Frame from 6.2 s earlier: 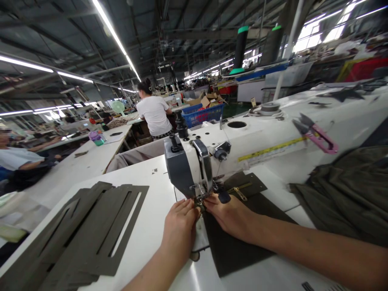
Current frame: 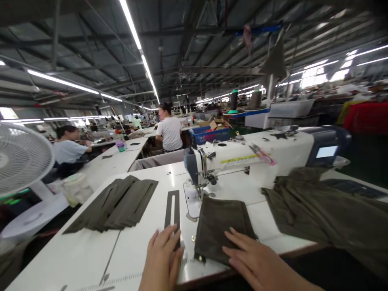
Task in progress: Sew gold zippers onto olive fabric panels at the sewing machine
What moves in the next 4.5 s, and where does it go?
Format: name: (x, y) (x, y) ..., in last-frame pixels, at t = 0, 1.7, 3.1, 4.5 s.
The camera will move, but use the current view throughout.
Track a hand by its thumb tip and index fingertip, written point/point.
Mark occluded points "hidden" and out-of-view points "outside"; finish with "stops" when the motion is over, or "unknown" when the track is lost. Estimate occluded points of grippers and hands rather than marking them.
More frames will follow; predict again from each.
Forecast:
olive fabric panel with gold zipper: (222, 229) (235, 239) (231, 235) (232, 235)
left hand: (178, 247)/(182, 233) (216, 264)/(204, 213) unknown
right hand: (233, 257)/(223, 250) (243, 214)/(243, 211) (232, 205)/(233, 201) (236, 205)/(233, 201)

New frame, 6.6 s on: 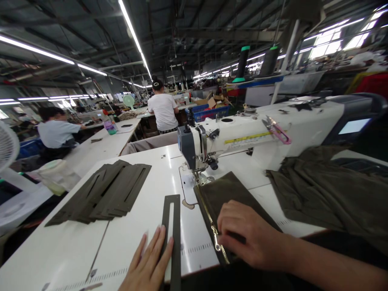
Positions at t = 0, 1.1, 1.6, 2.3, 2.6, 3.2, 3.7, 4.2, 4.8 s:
olive fabric panel with gold zipper: (230, 206) (238, 213) (237, 202) (238, 198) (237, 198) (236, 206) (232, 193) (229, 185) (229, 190)
slotted olive facing strip: (172, 234) (214, 216) (214, 202) (216, 191) (218, 195) (213, 209) (209, 192) (205, 182) (209, 190)
left hand: (161, 274)/(176, 242) (197, 205)/(204, 201) (198, 206)/(204, 202) unknown
right hand: (215, 234)/(223, 239) (216, 210)/(202, 195) (212, 201)/(201, 190) (205, 204)/(200, 188) (209, 209)/(204, 188) (217, 212)/(201, 194) (214, 194)/(202, 181) (217, 195)/(203, 182) (213, 193)/(200, 180)

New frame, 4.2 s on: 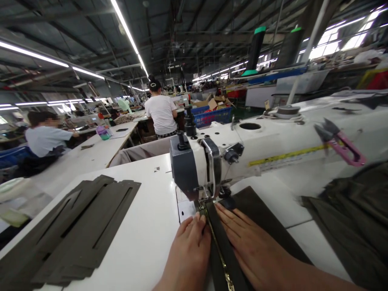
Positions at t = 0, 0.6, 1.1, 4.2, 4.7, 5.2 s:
olive fabric panel with gold zipper: (255, 230) (253, 238) (259, 243) hidden hidden (238, 212)
slotted olive facing strip: (219, 249) (220, 254) (221, 256) hidden hidden (213, 227)
left hand: (209, 238)/(212, 228) (207, 230)/(213, 226) (208, 256)/(220, 245) unknown
right hand: (233, 244)/(210, 220) (226, 239)/(206, 216) outside/(223, 283) unknown

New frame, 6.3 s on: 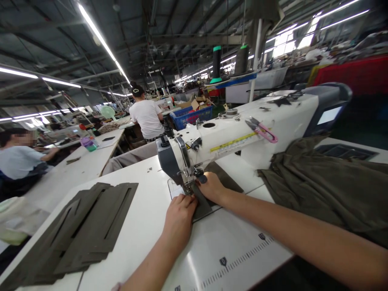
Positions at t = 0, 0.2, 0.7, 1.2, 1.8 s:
olive fabric panel with gold zipper: (217, 184) (214, 186) (215, 186) (212, 182) (210, 179)
slotted olive facing strip: (201, 202) (197, 200) (197, 198) (194, 193) (191, 191)
left hand: (190, 208)/(201, 203) (188, 215)/(198, 206) (194, 216)/(201, 212) (191, 203)/(195, 203) (189, 202)/(194, 201)
right hand: (195, 183)/(198, 186) (203, 204)/(198, 205) (206, 213)/(201, 221) (202, 201)/(199, 211) (198, 193)/(193, 197)

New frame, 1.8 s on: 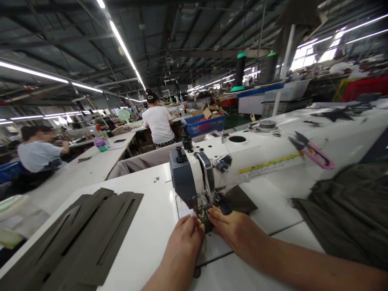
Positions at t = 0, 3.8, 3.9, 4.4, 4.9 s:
olive fabric panel with gold zipper: (232, 205) (261, 262) (256, 266) stops
slotted olive facing strip: (206, 217) (227, 216) (237, 213) (239, 212) (243, 209)
right hand: (216, 223)/(208, 225) (234, 229)/(237, 233) (231, 241)/(229, 240) (215, 238)/(214, 238) (213, 231)/(207, 213)

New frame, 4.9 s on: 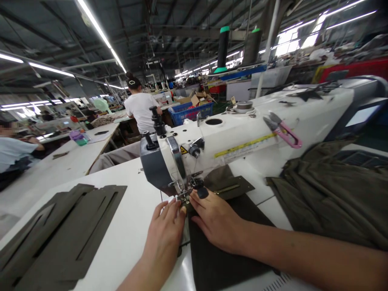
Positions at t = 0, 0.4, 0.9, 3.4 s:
olive fabric panel with gold zipper: (229, 238) (228, 239) (227, 231) hidden

